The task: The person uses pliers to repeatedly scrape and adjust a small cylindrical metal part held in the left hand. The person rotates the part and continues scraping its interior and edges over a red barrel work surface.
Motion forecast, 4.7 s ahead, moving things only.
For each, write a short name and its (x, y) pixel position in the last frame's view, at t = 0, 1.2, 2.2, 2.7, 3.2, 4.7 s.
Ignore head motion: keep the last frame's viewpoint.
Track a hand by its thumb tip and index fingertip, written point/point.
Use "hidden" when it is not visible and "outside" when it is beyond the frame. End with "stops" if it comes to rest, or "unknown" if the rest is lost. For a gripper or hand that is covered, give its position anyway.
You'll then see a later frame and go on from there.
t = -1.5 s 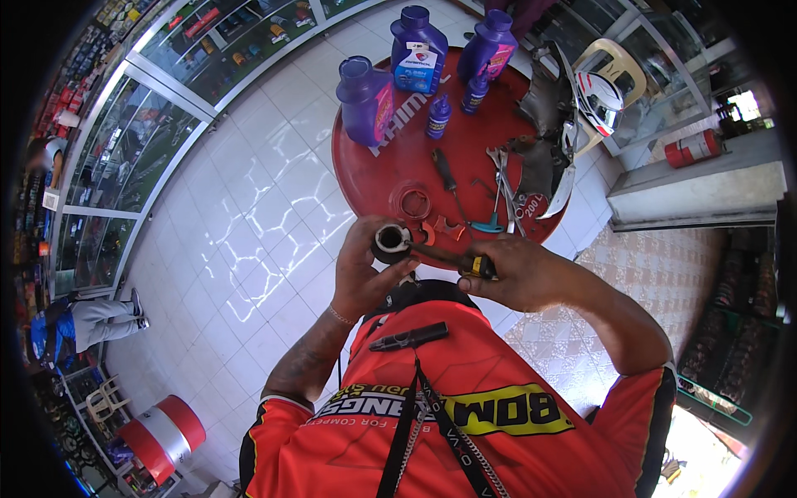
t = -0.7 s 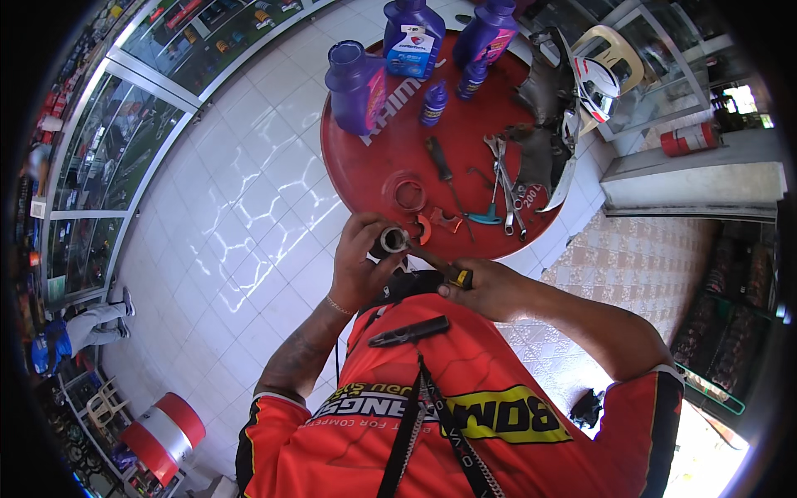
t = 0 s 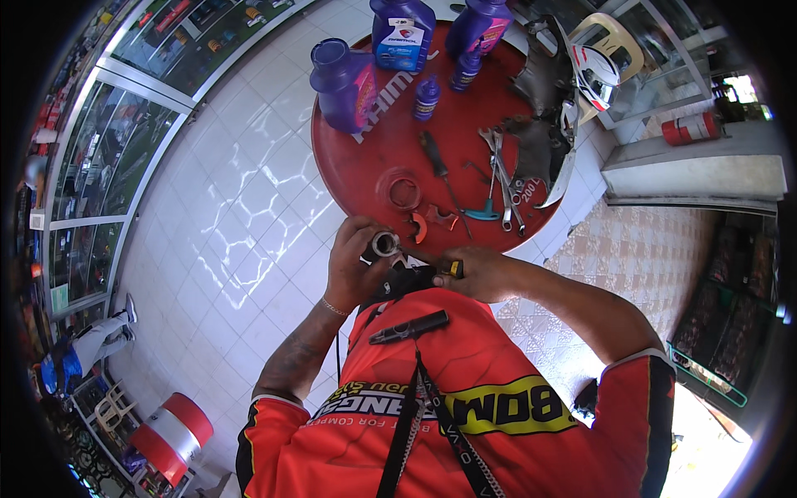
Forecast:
black throttle grip tube with pale end: (382, 247) (375, 266) (389, 275) (409, 283) (417, 283) (487, 282)
yellow-handled long-nose pliers: (438, 263) (434, 275) (442, 274) (457, 272) (464, 268) (575, 263)
left hand: (397, 255)/(386, 233) (391, 273)/(380, 250) (410, 288)/(398, 261) (436, 298)/(422, 268) (445, 302)/(429, 269) (503, 288)/(490, 254)
right hand: (434, 285)/(444, 274) (433, 297)/(442, 284) (433, 293)/(438, 274) (449, 287)/(446, 265) (459, 276)/(451, 250) (564, 263)/(560, 266)

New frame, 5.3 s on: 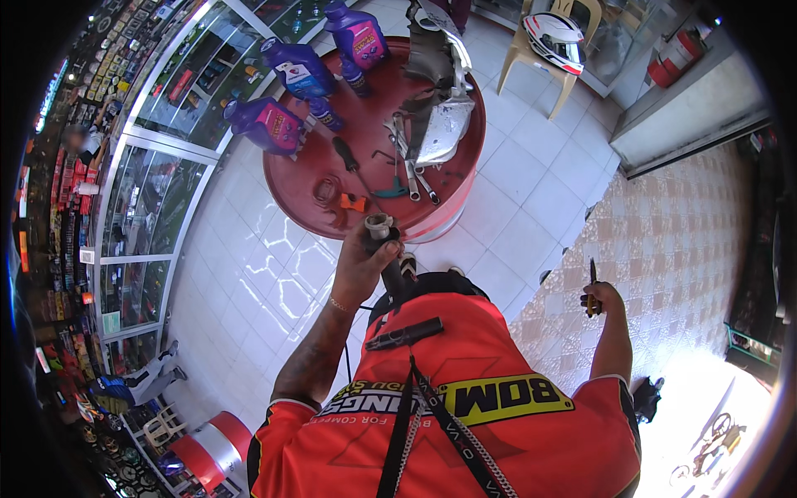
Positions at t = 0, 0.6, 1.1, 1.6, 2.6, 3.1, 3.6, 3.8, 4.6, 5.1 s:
black throttle grip tube with pale end: (385, 247) (380, 246) (357, 231) (314, 245) (330, 246) (334, 239) (334, 229) stops
yellow-handled long-nose pliers: (592, 289) (599, 297) (444, 223) (336, 162) stops
left hand: (395, 246)/(391, 222) (386, 239)/(387, 221) (370, 238)/(369, 219) (324, 244)/(323, 232) (344, 250)/(340, 231) (347, 247)/(344, 229) (347, 238)/(346, 220) (345, 236)/(344, 219) stops
right hand: (585, 289)/(586, 290) (590, 290)/(588, 294) (436, 246)/(444, 233) (348, 175)/(342, 148) (364, 213)/(367, 197) (357, 206)/(358, 198) (354, 224)/(365, 203) (357, 223)/(364, 200) (352, 216)/(358, 198) (348, 212)/(354, 196)

